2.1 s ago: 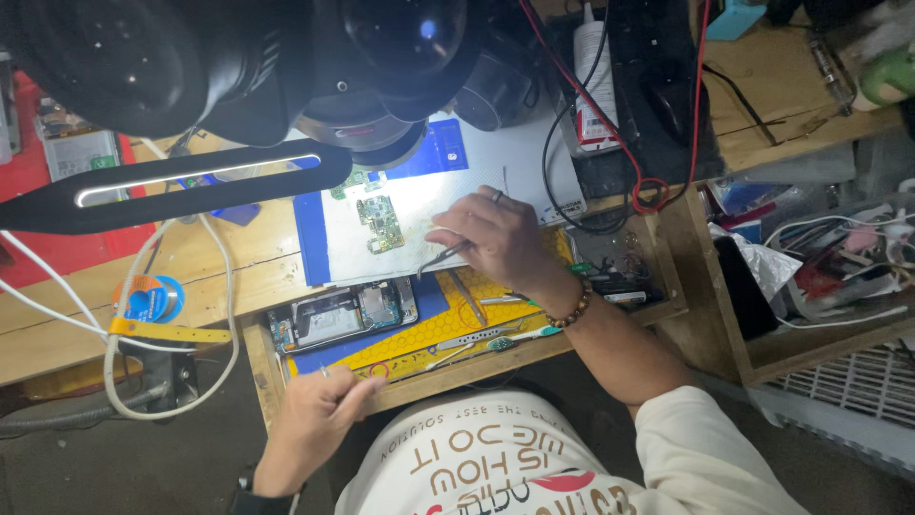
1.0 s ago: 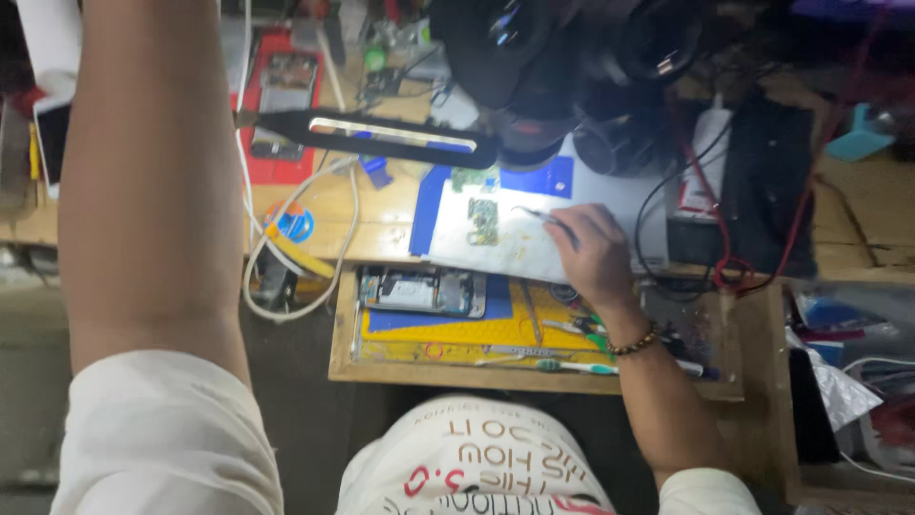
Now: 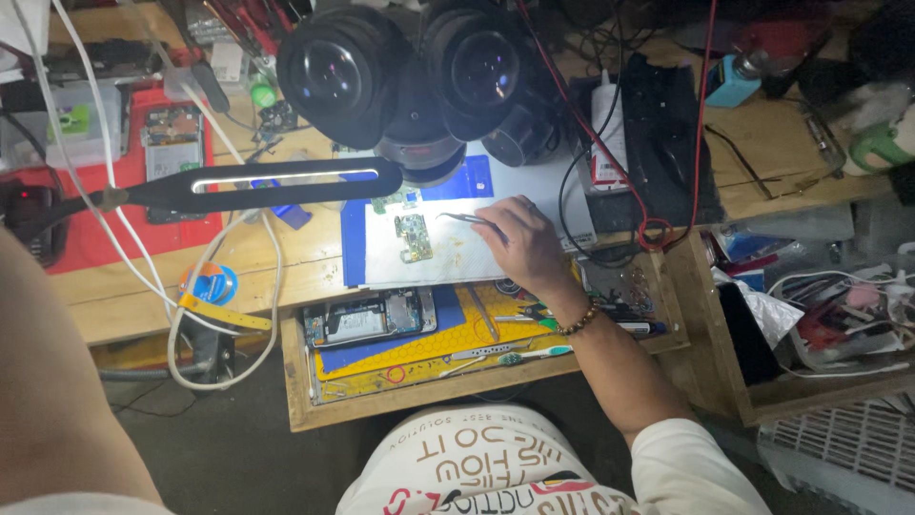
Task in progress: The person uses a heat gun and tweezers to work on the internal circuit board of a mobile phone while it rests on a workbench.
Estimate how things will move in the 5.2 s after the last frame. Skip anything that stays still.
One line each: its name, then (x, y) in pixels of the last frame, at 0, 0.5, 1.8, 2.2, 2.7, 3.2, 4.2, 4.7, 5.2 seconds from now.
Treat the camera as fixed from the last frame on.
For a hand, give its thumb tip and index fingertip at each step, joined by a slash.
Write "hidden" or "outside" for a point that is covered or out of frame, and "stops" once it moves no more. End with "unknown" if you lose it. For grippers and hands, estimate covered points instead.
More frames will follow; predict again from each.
metal tweezers: (472, 220) (471, 220) hidden hidden hidden hidden (344, 212) (458, 231) (463, 233)
black heat gun: hidden hidden (35, 402) (34, 396) (19, 400) (26, 406) (49, 402) (234, 269) (288, 241)
left hand: outside outside (62, 428)/(66, 373) (65, 422)/(64, 373) (46, 429)/(46, 373) (53, 437)/(51, 383) (73, 430)/(48, 376) (265, 291)/(237, 267) (313, 261)/(294, 243)
right hand: (474, 227)/(481, 215) (475, 228)/(475, 217) (339, 203)/(321, 190) (341, 208)/(321, 190) (344, 213)/(331, 196) (345, 211)/(333, 196) (367, 223)/(362, 211) (472, 234)/(470, 228) (477, 237)/(475, 229)

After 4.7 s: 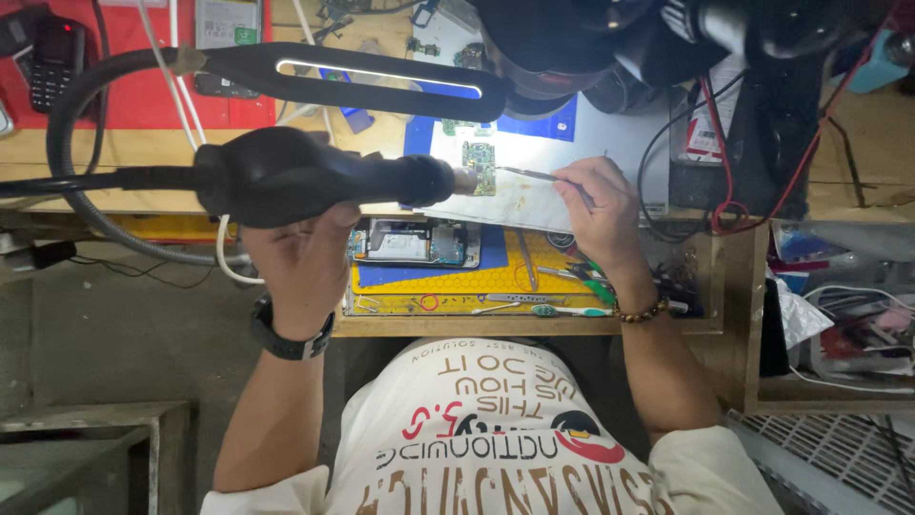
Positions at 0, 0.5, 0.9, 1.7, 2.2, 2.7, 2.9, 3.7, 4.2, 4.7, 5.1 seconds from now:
metal tweezers: (543, 176) (548, 180) (548, 181) (547, 183) (562, 144) (541, 134) (543, 132) (551, 171) (556, 197) (526, 185) (541, 173)
black heat gun: (323, 177) (380, 156) (388, 157) (392, 159) (389, 160) (386, 158) (385, 158) (377, 159) (379, 153) (373, 151) (382, 149)
left hand: (353, 208)/(326, 175) (402, 183)/(385, 159) (412, 187)/(394, 160) (416, 187)/(400, 162) (412, 188)/(397, 163) (411, 187)/(392, 159) (409, 187)/(395, 164) (400, 181)/(384, 161) (404, 180)/(387, 151) (402, 180)/(381, 154) (408, 180)/(388, 146)
right hand: (557, 183)/(558, 176) (561, 187)/(562, 178) (559, 187)/(560, 178) (560, 188)/(560, 180) (576, 156)/(578, 143) (555, 138)/(551, 131) (553, 137)/(550, 127) (590, 122)/(597, 104) (562, 202)/(569, 194) (538, 192)/(543, 186) (559, 183)/(565, 176)

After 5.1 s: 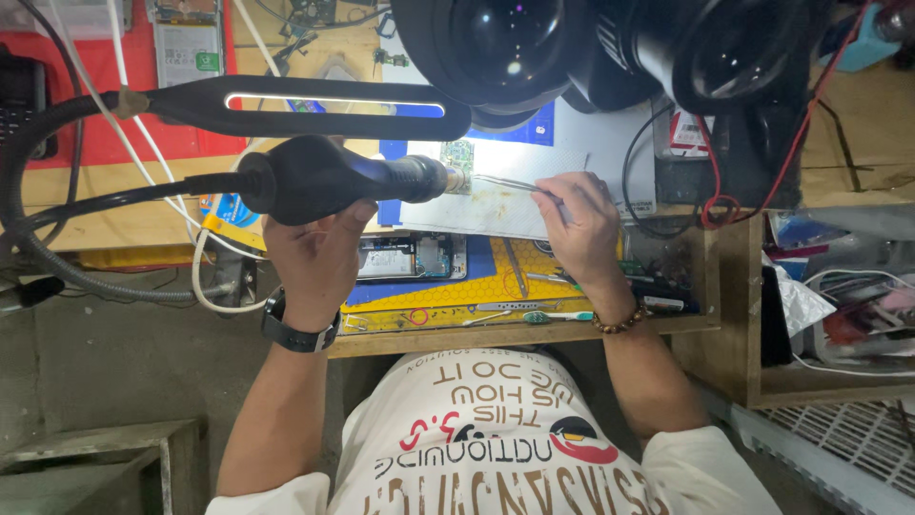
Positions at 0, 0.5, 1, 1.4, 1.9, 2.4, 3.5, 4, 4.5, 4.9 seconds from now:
metal tweezers: (516, 185) (515, 187) (515, 184) (525, 180) (530, 178) (511, 184) (477, 216) (503, 208) (492, 202) (505, 201)
black heat gun: (342, 179) (348, 184) (347, 184) (342, 185) (340, 190) (329, 188) (315, 197) (305, 208) (302, 211) (303, 203)
left hand: (372, 207)/(348, 175) (373, 212)/(348, 175) (375, 212)/(355, 183) (367, 207)/(354, 193) (365, 210)/(352, 193) (359, 215)/(340, 192) (349, 223)/(330, 206) (345, 235)/(319, 208) (340, 238)/(318, 214) (342, 229)/(320, 205)
right hand: (535, 194)/(541, 187) (535, 193)/(539, 188) (533, 192)/(538, 186) (541, 190)/(548, 180) (545, 189)/(550, 179) (528, 192)/(530, 184) (496, 222)/(497, 213) (520, 216)/(521, 208) (513, 207)/(515, 200) (521, 207)/(525, 200)

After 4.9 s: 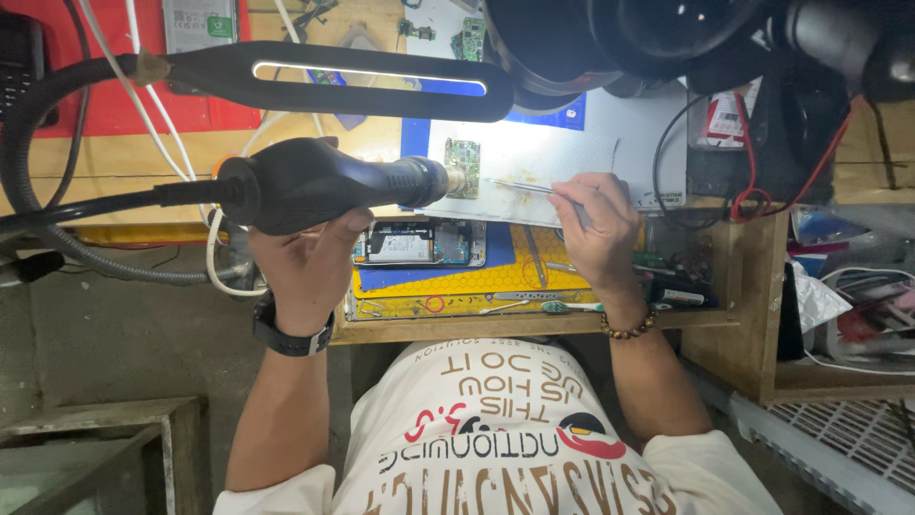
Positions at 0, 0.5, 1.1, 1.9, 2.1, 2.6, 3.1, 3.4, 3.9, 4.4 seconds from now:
metal tweezers: (536, 187) (550, 192) (568, 250) (539, 201) (535, 196) (539, 195) stops
black heat gun: (332, 185) (336, 185) (347, 187) (366, 190) (365, 191) (366, 189) (360, 192) stops
left hand: (371, 213)/(349, 187) (376, 217)/(355, 190) (381, 218)/(364, 196) (399, 220)/(381, 194) (399, 221)/(381, 191) (400, 217)/(382, 191) (390, 220)/(378, 201) (389, 222)/(373, 199) stops
right hand: (553, 195)/(558, 188) (571, 197)/(575, 191) (570, 230)/(576, 205) (556, 212)/(556, 194) (558, 203)/(559, 194) stops

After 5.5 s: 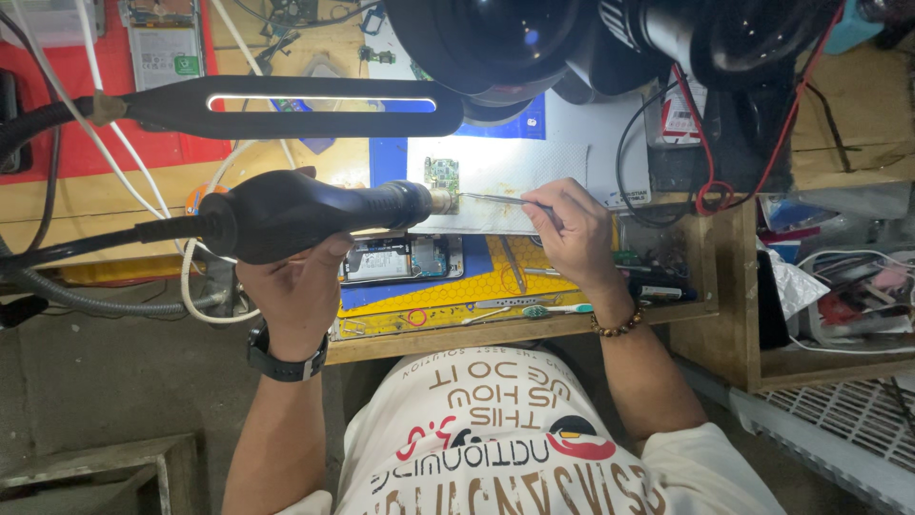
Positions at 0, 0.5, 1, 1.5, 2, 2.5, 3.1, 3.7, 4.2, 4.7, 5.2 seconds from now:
left hand: (353, 237)/(333, 223) (353, 237)/(334, 223) (355, 234)/(333, 212) (357, 231)/(333, 212) (353, 238)/(329, 220) (351, 237)/(328, 215) (353, 237)/(328, 220) (353, 234)/(327, 213) (350, 236)/(324, 215) (347, 240)/(308, 200) (350, 240)/(322, 213)

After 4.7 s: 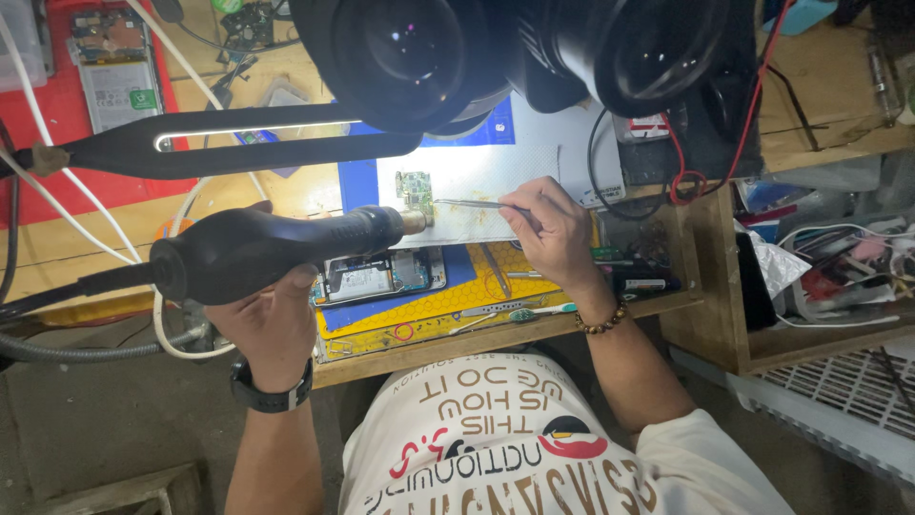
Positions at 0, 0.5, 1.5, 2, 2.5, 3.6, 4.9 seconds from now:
left hand: (316, 268)/(271, 231) (319, 267)/(287, 244) (316, 266)/(274, 235) (314, 268)/(273, 234) (317, 261)/(294, 247) (321, 256)/(296, 237) (312, 259)/(266, 221)

